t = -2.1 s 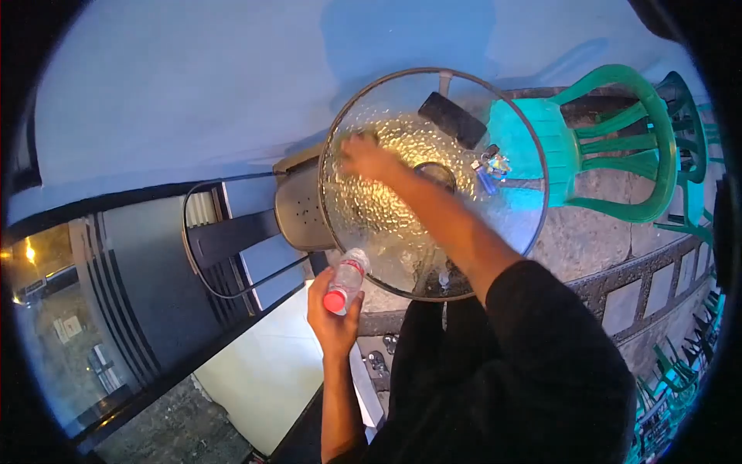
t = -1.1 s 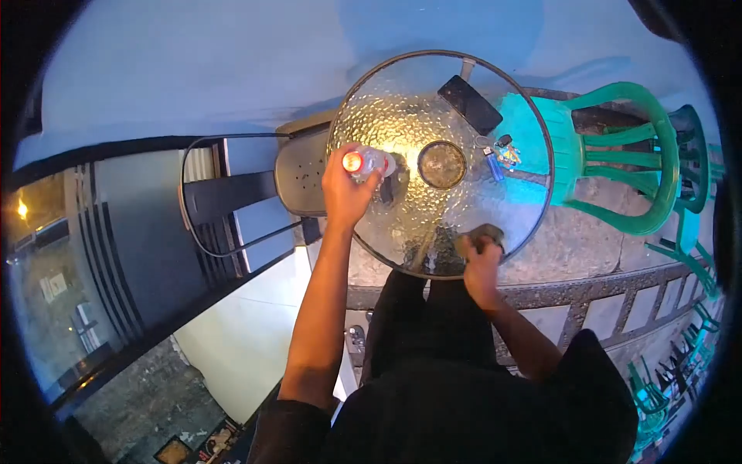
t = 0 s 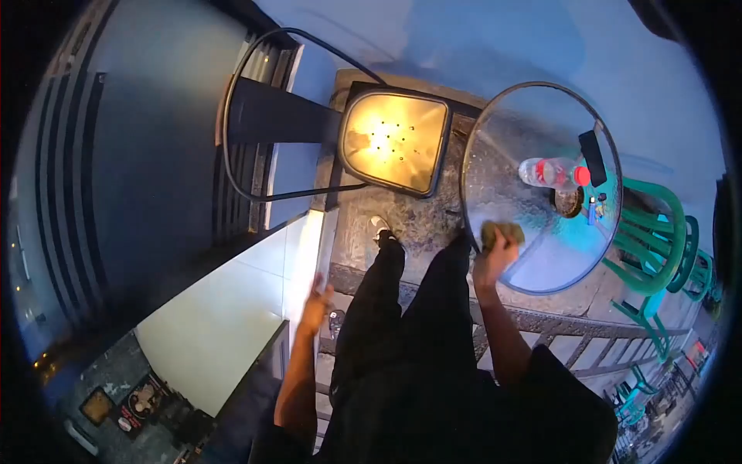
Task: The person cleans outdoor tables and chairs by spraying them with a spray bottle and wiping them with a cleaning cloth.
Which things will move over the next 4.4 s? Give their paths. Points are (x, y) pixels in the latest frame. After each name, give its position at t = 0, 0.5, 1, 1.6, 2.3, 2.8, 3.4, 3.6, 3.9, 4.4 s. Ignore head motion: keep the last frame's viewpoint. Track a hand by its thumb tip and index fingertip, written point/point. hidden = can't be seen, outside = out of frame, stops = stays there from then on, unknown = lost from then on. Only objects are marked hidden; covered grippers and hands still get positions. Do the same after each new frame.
olive green cleaning cloth: (501, 234) (419, 147) (428, 113) (417, 108) (429, 197) (426, 394) (396, 407) (447, 416) (539, 421) (566, 444)
left hand: (327, 291)/(317, 276) (259, 152)/(242, 131) (257, 150)/(242, 132) (257, 153)/(244, 133) (259, 162)/(242, 143) (398, 275)/(398, 243) (486, 357)/(481, 340) (513, 389)/(512, 367) (555, 417)/(564, 410) (573, 443)/(572, 442)
right hand: (493, 237)/(498, 230) (394, 175)/(405, 155) (408, 137)/(416, 119) (402, 131)/(405, 113) (429, 220)/(433, 214) (416, 396)/(415, 398) (394, 408)/(395, 403) (449, 419)/(451, 415) (533, 429)/(538, 423) (559, 452)/(562, 447)

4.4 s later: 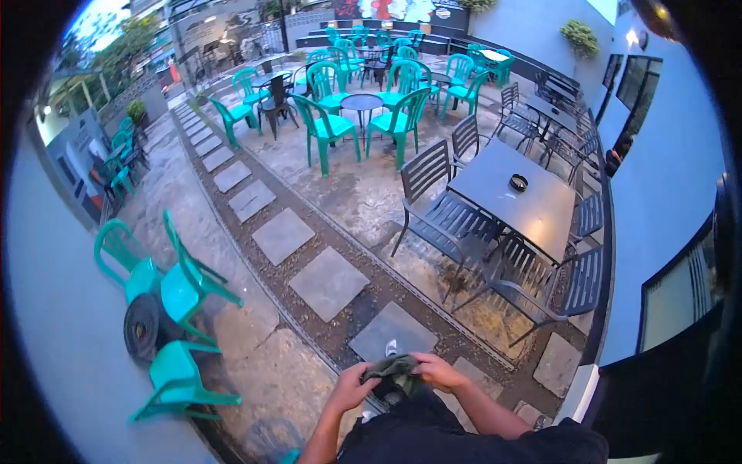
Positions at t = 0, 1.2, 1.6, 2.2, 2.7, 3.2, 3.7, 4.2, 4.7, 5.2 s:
olive green cleaning cloth: (393, 377) (328, 126) (364, 101) (343, 87) (359, 75) (362, 93) (366, 96) (344, 97) (369, 95) (347, 94)
left hand: (379, 381)/(377, 370) (327, 120)/(326, 119) (362, 97)/(362, 95) (340, 84)/(340, 88) (344, 75)/(345, 78) (345, 106)/(341, 109) stops
right hand: (412, 373)/(399, 363) (340, 128)/(341, 124) (368, 99)/(364, 105) (341, 84)/(344, 86) (361, 73)/(365, 75) (364, 96)/(366, 94) (362, 100)/(367, 97) (343, 102)/(342, 100) (368, 99)/(370, 96) (345, 99)/(346, 97)

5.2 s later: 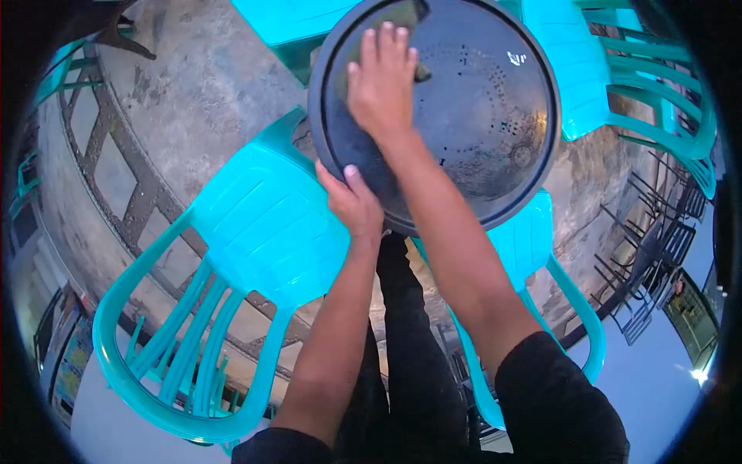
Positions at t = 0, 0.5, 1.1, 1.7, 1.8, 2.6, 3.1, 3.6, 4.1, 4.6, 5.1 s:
olive green cleaning cloth: (387, 41) (517, 165) (512, 45) (436, 52) (476, 62) (248, 238) (208, 263) (247, 252) (415, 270) (512, 239) (547, 259)
left hand: (351, 166)/(319, 159) (363, 158)/(328, 159) (365, 157)/(329, 162) (361, 161)/(323, 166) (359, 162)/(322, 167) (295, 277)/(265, 277) (299, 280)/(271, 273) (301, 273)/(268, 273) (291, 273)/(264, 272) (415, 253)/(394, 232) (460, 251)/(439, 227)
right hand: (355, 71)/(373, 39) (492, 183)/(504, 158) (489, 64)/(497, 36) (421, 67)/(424, 32) (459, 72)/(472, 45) (277, 267)/(257, 253) (231, 278)/(213, 267) (263, 282)/(253, 267) (417, 286)/(417, 274) (481, 244)/(497, 232) (524, 255)/(536, 247)

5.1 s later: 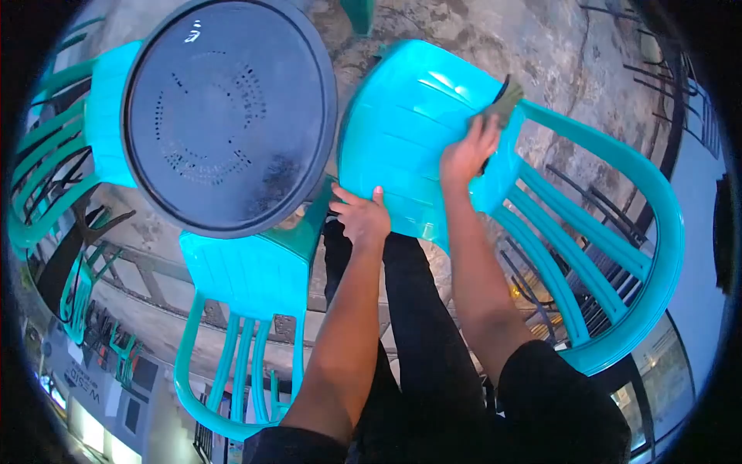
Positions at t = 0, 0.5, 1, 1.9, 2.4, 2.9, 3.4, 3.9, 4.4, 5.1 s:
olive green cleaning cloth: (492, 119) (486, 117) (399, 369) (701, 239) (667, 208) hidden hidden hidden outside outside
left hand: (376, 188)/(328, 187) (374, 188)/(328, 186) (371, 322)/(367, 306) (493, 385)/(490, 360) (541, 390)/(539, 366) (642, 313)/(633, 289) (682, 274)/(670, 248) (697, 200)/(689, 173) outside outside
right hand: (465, 134)/(472, 113) (462, 145)/(460, 134) (416, 371)/(402, 369) (710, 240)/(709, 230) (686, 192)/(679, 189) unknown

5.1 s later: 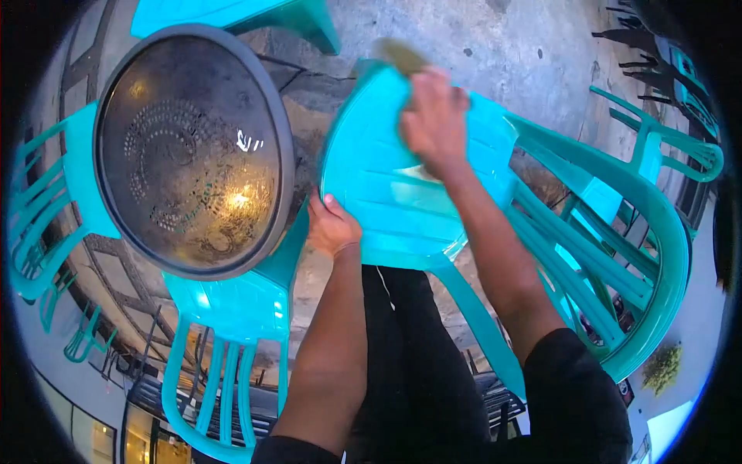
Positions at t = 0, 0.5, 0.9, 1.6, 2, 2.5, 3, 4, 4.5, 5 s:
olive green cleaning cloth: (415, 87) (362, 137) (487, 172) (439, 142) (456, 186) (381, 126) (394, 127) outside (395, 185) (436, 360)
left hand: (326, 194)/(313, 190) (327, 194)/(315, 191) (327, 194)/(317, 195) (323, 195)/(316, 188) (310, 200)/(315, 195) (329, 195)/(315, 193) (327, 166)/(312, 166) (331, 145)/(316, 147) (323, 137)/(317, 142) (332, 282)/(321, 260)
right hand: (411, 115)/(422, 80) (339, 186)/(342, 144) (447, 177)/(477, 167) (409, 176)/(435, 154) (437, 223)/(455, 204) (384, 179)/(391, 144) (393, 160)/(385, 128) outside (405, 229)/(405, 220) (440, 382)/(442, 374)

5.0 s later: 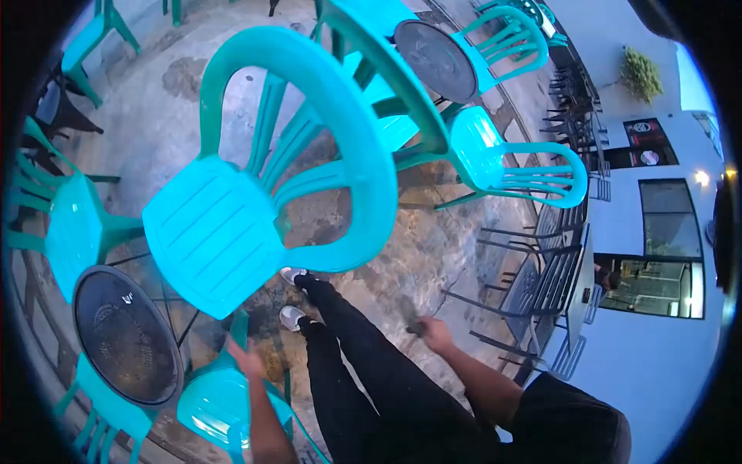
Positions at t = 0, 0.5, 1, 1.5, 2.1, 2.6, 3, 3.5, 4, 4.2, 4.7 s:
olive green cleaning cloth: (412, 318) (452, 238) (385, 116) (385, 116) (352, 129) (333, 78) (369, 51) (360, 104) (375, 130) (424, 109) (426, 56)
left hand: (250, 339)/(231, 332) (315, 341)/(307, 331) (437, 129)/(394, 112) (415, 88)/(394, 77) (414, 90)/(376, 85) (419, 95)/(370, 97) (419, 100)/(376, 87) (411, 90)/(373, 99) (399, 106)/(366, 121) (402, 101)/(366, 116) (402, 100)/(366, 111)
right hand: (418, 329)/(413, 322) (492, 239)/(490, 229) (467, 269)/(461, 261) (479, 287)/(478, 289) (349, 133)/(337, 122) (327, 81)/(324, 68) (359, 56)/(361, 45) (368, 109)/(355, 101) (389, 136)/(378, 127) (437, 111)/(429, 102) (432, 66)/(424, 53)

